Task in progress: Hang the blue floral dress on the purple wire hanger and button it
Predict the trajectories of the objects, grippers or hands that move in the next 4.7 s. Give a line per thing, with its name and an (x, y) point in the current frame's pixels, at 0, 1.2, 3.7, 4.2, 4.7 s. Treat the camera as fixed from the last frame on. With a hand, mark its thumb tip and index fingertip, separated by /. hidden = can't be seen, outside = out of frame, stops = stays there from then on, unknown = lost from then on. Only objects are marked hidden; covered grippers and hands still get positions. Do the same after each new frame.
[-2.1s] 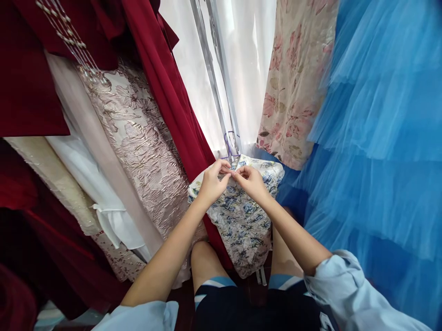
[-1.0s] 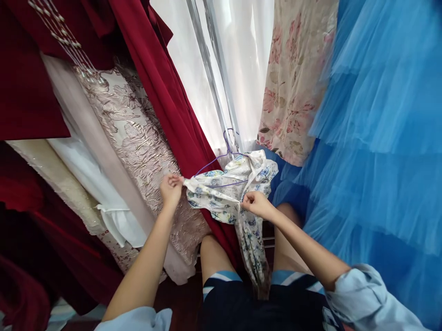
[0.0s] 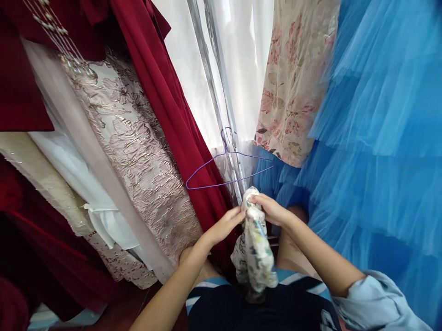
white dress with blue flowers: (256, 241) (228, 215) (228, 199) (229, 212) (240, 214)
left hand: (249, 214)/(253, 213) (180, 179)/(184, 180) unknown
right hand: (247, 200)/(246, 205) (247, 184)/(253, 190) (209, 233)/(212, 198) (232, 261)/(231, 231) (250, 230)/(250, 216)

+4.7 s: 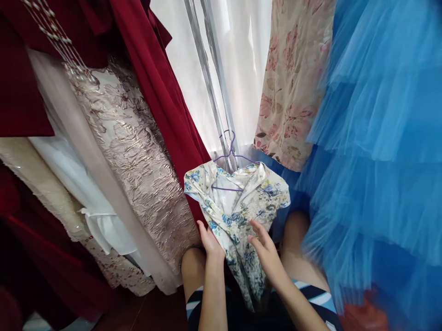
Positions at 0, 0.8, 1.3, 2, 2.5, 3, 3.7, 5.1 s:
white dress with blue flowers: (238, 219) (238, 218) (234, 222) (247, 218) (249, 215) (241, 212) (242, 216) (261, 204)
left hand: (205, 215)/(221, 209) (237, 230)/(234, 225) (223, 233)/(217, 226) (244, 250)/(244, 243) (244, 241)/(245, 246) (248, 243)/(247, 247) (234, 175)/(237, 169) (251, 192)/(254, 196)
right hand: (249, 235)/(249, 221) (251, 229)/(255, 227) (245, 219)/(246, 223) (241, 242)/(245, 246) (244, 239)/(248, 246) (240, 176)/(244, 186) (240, 175)/(241, 181) unknown

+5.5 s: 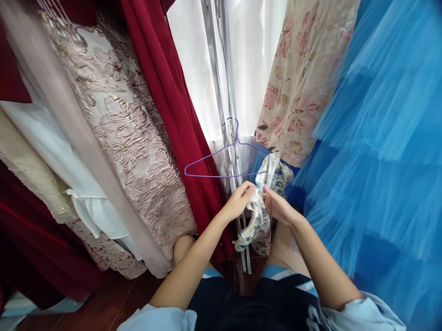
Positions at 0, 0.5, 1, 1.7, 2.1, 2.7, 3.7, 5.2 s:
white dress with blue flowers: (261, 207) (264, 224) (249, 223) (239, 213) (237, 218) (236, 222) (243, 203) (215, 205)
purple wire hanger: (233, 158) (233, 158) (233, 158) (233, 158) (233, 158) (249, 158) (240, 157) hidden
right hand: (260, 190)/(257, 203) (262, 217)/(258, 204) (273, 181)/(272, 173) (256, 174)/(260, 180) (255, 179)/(260, 184) (258, 182)/(258, 180) unknown

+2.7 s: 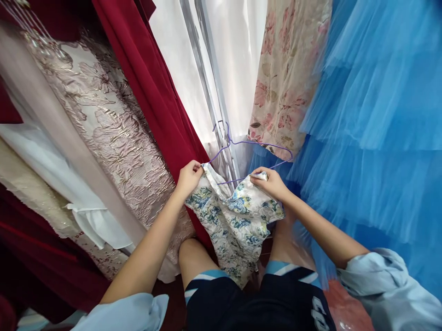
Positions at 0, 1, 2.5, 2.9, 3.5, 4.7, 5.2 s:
white dress with blue flowers: (235, 221) (241, 201) (212, 206) (221, 212) (220, 212) (231, 202) (236, 201)
purple wire hanger: (238, 158) (232, 159) hidden hidden (221, 160) stops

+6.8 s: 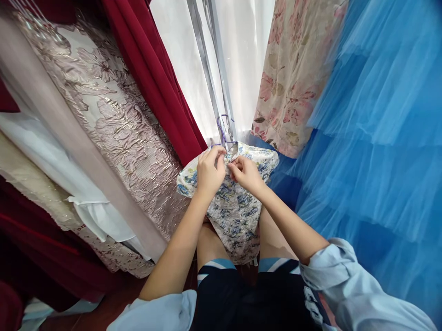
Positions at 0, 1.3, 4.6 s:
white dress with blue flowers: (231, 198) (243, 229) (244, 189)
left hand: (222, 158)/(227, 154) (225, 192)/(225, 190) (184, 184)/(190, 184)
right hand: (229, 166)/(232, 169) (237, 218)/(234, 208) (266, 143)/(251, 156)

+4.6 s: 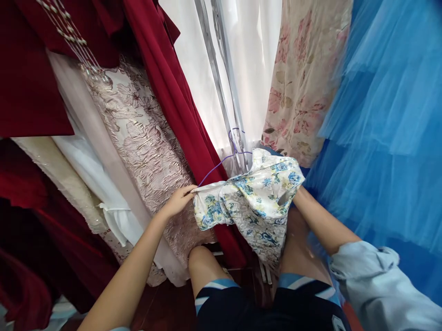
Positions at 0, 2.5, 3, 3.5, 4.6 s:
white dress with blue flowers: (254, 200) (244, 215) (259, 203) (253, 196) (243, 189)
left hand: (196, 193)/(202, 193) (241, 158)/(252, 160) (255, 256)/(258, 251) (300, 290)/(310, 283) (254, 230)/(258, 231)
right hand: (275, 154)/(261, 166) (262, 248)/(253, 246) (259, 230)/(260, 227) (262, 222)/(262, 218) (248, 191)/(250, 192)

